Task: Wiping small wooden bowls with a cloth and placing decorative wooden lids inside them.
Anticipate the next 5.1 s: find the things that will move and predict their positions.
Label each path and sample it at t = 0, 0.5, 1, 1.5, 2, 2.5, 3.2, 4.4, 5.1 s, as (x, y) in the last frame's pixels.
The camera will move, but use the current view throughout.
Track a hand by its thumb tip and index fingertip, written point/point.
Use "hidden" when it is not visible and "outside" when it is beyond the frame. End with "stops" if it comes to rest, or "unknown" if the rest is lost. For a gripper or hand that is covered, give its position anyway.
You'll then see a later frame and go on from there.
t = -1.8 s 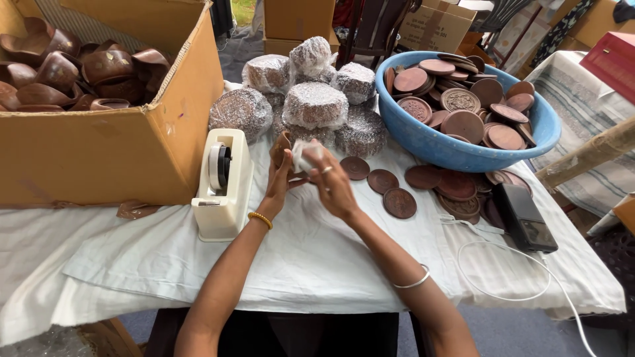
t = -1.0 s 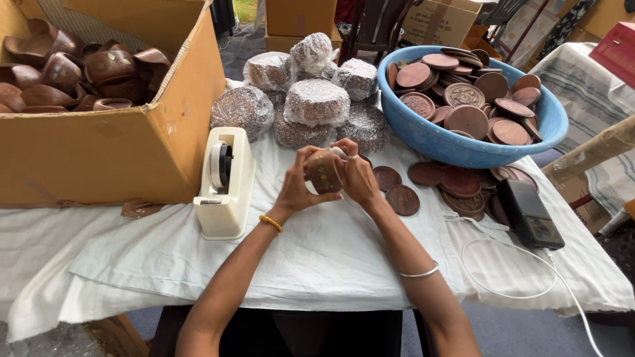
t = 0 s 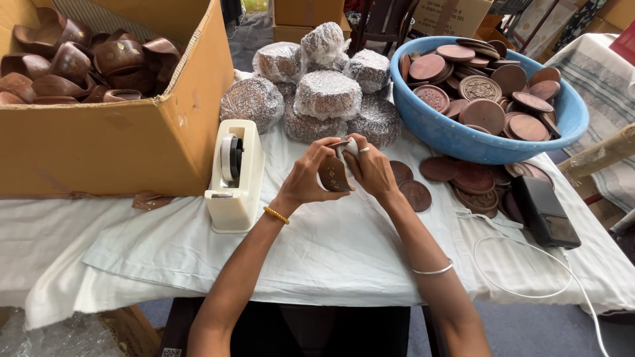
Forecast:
small wooden bowl: (333, 173) (337, 178) (325, 167) (329, 159) (332, 167) (349, 168) (333, 171) (328, 176) (322, 162)
white wiping cloth: (348, 150) (350, 151) (339, 158) (341, 158) (341, 154) (357, 154) (350, 162) (337, 155) (337, 154)
left hand: (349, 191)/(334, 156) (351, 196)/(338, 162) (339, 183)/(328, 162) (332, 164)/(330, 158) (337, 168)/(334, 164) (349, 183)/(346, 180) (343, 180)/(325, 173) (333, 183)/(331, 172) (321, 151)/(330, 152)
right hand: (346, 152)/(352, 135) (344, 155)/(348, 144) (346, 152)/(354, 149) (359, 140)/(373, 125) (341, 145)/(347, 136) (364, 134)/(341, 148) (353, 140)/(337, 153) (328, 158)/(336, 142) (335, 150)/(348, 129)

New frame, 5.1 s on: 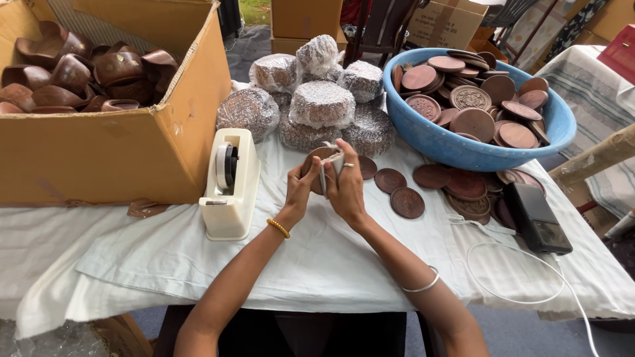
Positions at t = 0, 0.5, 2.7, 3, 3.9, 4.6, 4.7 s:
small wooden bowl: (319, 173) (316, 173) (329, 189) (329, 189) (329, 189) (336, 190) (339, 190)
white wiping cloth: (332, 165) (361, 152) (362, 180) (366, 176) (378, 163) (363, 172) (370, 168)
dark round wooden lid: (366, 168) (366, 168) (366, 168) (366, 168) (356, 156) (336, 187) (336, 187)
left hand: (316, 161)/(326, 163) (308, 161)/(324, 180) unknown
right hand: (330, 161)/(343, 140) (319, 167)/(319, 143) (355, 158)/(364, 162) (386, 144)/(390, 142) (367, 147)/(374, 146) (355, 157)/(359, 157) (363, 153)/(367, 155)

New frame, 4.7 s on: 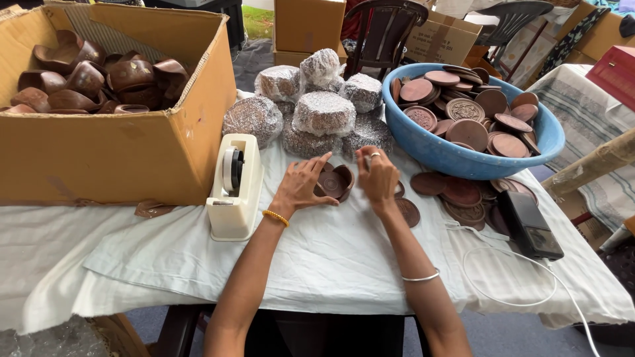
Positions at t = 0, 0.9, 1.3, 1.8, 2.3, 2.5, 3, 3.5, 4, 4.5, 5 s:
white wiping cloth: (363, 167) (389, 165) (362, 188) (421, 182) (447, 183) (446, 182) (428, 185) (420, 198) (409, 199) (385, 186) (369, 206)
dark round wooden lid: (397, 188) (362, 147) (335, 174) (336, 180) (336, 180) (336, 180) hidden hidden hidden hidden hidden
dark round wooden lid: (407, 212) (407, 212) (407, 212) (407, 212) (401, 213) (381, 186) (334, 177) (332, 182) (332, 182) (332, 182) hidden
carved reddish wooden lid: (428, 183) (428, 183) (428, 183) (428, 183) (428, 183) (428, 183) (428, 183) (428, 183) (387, 170) (351, 157) (332, 178)
left hand: (338, 211)/(327, 151) (336, 211)/(326, 151) (336, 211)/(323, 148) (346, 195)/(341, 159) (401, 233)/(396, 191) (379, 208)/(382, 168) (336, 195)/(336, 153) (339, 210)/(333, 152) (338, 210)/(330, 155) (336, 211)/(328, 152) (333, 211)/(328, 152)
right hand: (357, 152)/(360, 154) (372, 151)/(379, 151) (343, 170)/(348, 163) (376, 148)/(381, 148) (408, 143)/(411, 143) (404, 145)/(406, 145) (384, 154)/(389, 157) (376, 166)/(388, 169) (414, 182)/(437, 173) (359, 162)/(360, 155) (337, 190)/(342, 185)

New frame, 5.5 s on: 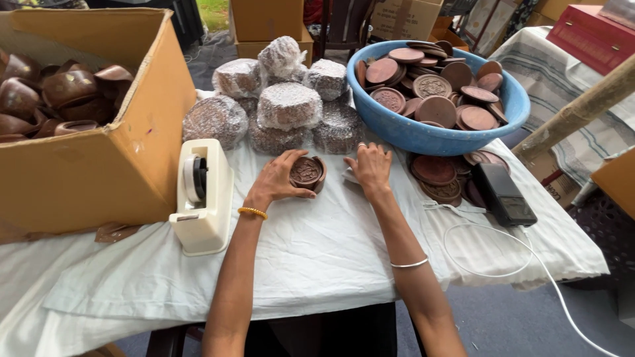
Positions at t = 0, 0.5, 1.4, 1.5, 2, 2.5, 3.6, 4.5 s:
white wiping cloth: (352, 177) (368, 178) (368, 178) (368, 178) (368, 178) (368, 178) (368, 178) hidden
plain-backed brown wooden lid: (436, 112) (436, 112) (436, 112) (436, 112) (476, 84) hidden (323, 143) (295, 168)
left hand: (314, 202)/(306, 153) (312, 202)/(302, 154) (318, 199)/(303, 147) (319, 198)/(303, 148) (318, 197)/(302, 151) (319, 198)/(302, 150) (323, 201)/(293, 134) (311, 194)/(297, 142)
right hand: (345, 158)/(361, 150) (385, 153)/(390, 152) (455, 99)/(458, 94) (454, 106)/(469, 100) (457, 98)/(482, 94) (442, 111)/(463, 91) (338, 132)/(337, 129) (306, 181)/(313, 142)

